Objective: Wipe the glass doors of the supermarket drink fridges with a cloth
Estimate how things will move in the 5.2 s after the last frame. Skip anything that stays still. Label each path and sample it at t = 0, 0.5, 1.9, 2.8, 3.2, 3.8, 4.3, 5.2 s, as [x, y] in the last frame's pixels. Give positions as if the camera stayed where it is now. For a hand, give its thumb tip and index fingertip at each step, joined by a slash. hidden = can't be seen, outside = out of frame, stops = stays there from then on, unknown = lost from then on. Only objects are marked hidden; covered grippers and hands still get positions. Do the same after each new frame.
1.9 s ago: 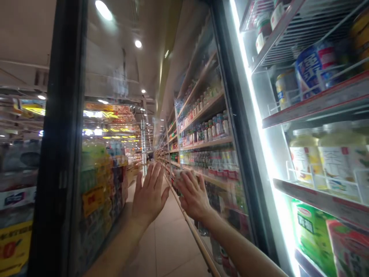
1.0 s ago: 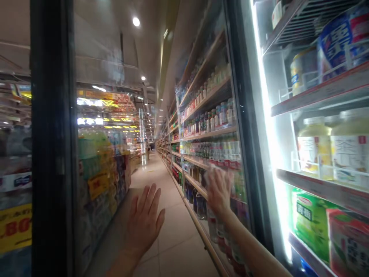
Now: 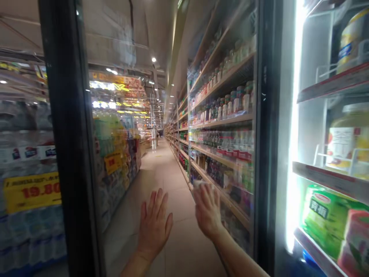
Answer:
small whitish cloth: [201, 185] [201, 205] [142, 97] [97, 224] [119, 238] [169, 215] [187, 195] [217, 186]
dark-framed glass fridge door: [172, 135] [173, 136] [168, 119] [156, 132] [172, 142] [183, 138] [179, 136] [169, 131]
left hand: [167, 214]/[167, 196] [164, 227]/[165, 209] [128, 162]/[123, 142] [70, 203]/[49, 181] [100, 244]/[99, 220] [138, 233]/[136, 213] [162, 219]/[163, 202] [168, 216]/[169, 198]
right hand: [207, 200]/[204, 187] [208, 217]/[202, 205] [154, 110]/[148, 93] [108, 236]/[89, 231] [129, 250]/[109, 249] [178, 221]/[165, 216] [191, 211]/[181, 203] [219, 197]/[218, 185]

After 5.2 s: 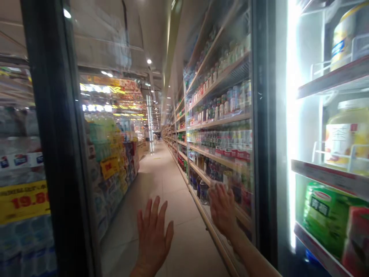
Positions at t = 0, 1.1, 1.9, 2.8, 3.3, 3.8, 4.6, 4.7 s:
small whitish cloth: [217, 187] [239, 139] [243, 118] [234, 111] [176, 139] [201, 126] [128, 127] [102, 135]
dark-framed glass fridge door: [166, 132] [165, 128] [166, 122] [166, 122] [168, 125] [169, 124] [181, 127] [181, 128]
left hand: [167, 221]/[167, 203] [175, 181]/[174, 164] [166, 165]/[162, 148] [157, 158]/[151, 138] [156, 159]/[151, 142] [152, 165]/[150, 146] [157, 149]/[148, 132] [142, 152]/[125, 135]
right hand: [219, 199]/[218, 186] [231, 154]/[232, 141] [222, 135]/[225, 121] [223, 124]/[226, 112] [189, 146]/[181, 133] [189, 148]/[186, 133] [214, 153]/[218, 138] [214, 154]/[218, 139]

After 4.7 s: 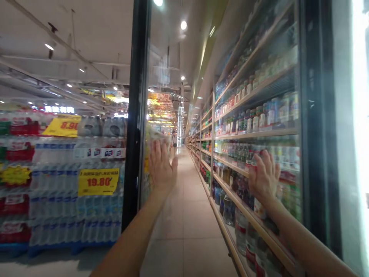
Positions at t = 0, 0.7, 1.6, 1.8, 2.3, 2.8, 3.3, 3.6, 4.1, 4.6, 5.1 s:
small whitish cloth: [160, 141] [165, 146] [166, 165] [196, 209] [213, 226] [227, 188] [244, 238] [219, 200] [155, 244] [176, 212] [195, 217]
dark-framed glass fridge door: [216, 138] [218, 141] [216, 148] [214, 149] [211, 151] [210, 145] [209, 146] [209, 148] [210, 153] [211, 152] [216, 150]
left hand: [185, 157]/[174, 142] [189, 169]/[179, 152] [186, 196]/[182, 178] [188, 232]/[196, 215] [201, 243]/[214, 231] [222, 233]/[232, 216] [230, 256]/[244, 246] [207, 242]/[221, 230] [153, 253]/[164, 244] [170, 251]/[177, 234] [187, 238]/[195, 219]
right hand: [251, 168]/[256, 154] [251, 170]/[256, 157] [244, 182]/[249, 166] [239, 194]/[243, 176] [243, 225]/[236, 207] [248, 241]/[243, 220] [264, 264]/[262, 240] [251, 265]/[247, 240] [232, 255]/[227, 232] [229, 252]/[225, 230] [227, 248]/[221, 226]

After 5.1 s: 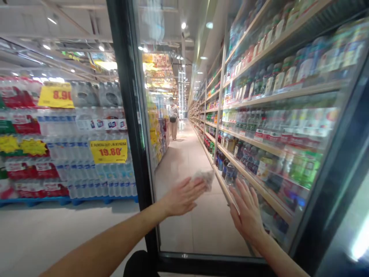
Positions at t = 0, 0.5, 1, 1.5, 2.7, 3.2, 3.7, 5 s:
small whitish cloth: [204, 180] [163, 164] [180, 137] [178, 136] [167, 127] [200, 138] [217, 141] [299, 179]
dark-framed glass fridge door: [228, 114] [230, 114] [231, 111] [229, 112] [229, 112] [223, 111] [218, 111] [216, 113]
left hand: [196, 196]/[204, 181] [175, 181]/[173, 166] [198, 167]/[192, 149] [196, 162]/[188, 143] [194, 152]/[184, 133] [183, 161]/[176, 141] [189, 158]/[175, 141] [205, 184]/[203, 168]
right hand: [234, 203]/[230, 187] [242, 203]/[238, 187] [243, 194]/[243, 178] [249, 195]/[251, 179] [240, 180]/[241, 163] [193, 159]/[192, 144] [218, 162]/[217, 147] [278, 190]/[289, 178]

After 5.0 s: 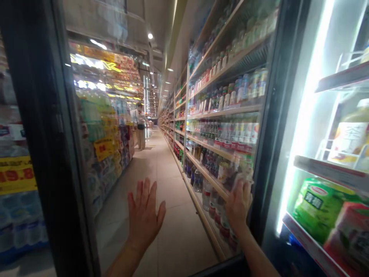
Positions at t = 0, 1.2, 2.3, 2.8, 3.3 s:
small whitish cloth: [242, 180] [231, 195] [183, 187] [255, 143] [202, 125]
dark-framed glass fridge door: [172, 123] [174, 125] [182, 119] [180, 113] [173, 118]
left hand: [161, 201]/[156, 184] [165, 229]/[169, 210] [145, 217]/[144, 199] [147, 187]/[145, 169] [120, 178]/[110, 158]
right hand: [229, 193]/[236, 180] [213, 214]/[215, 200] [190, 204]/[179, 192] [234, 159]/[243, 145] [202, 148]/[201, 129]

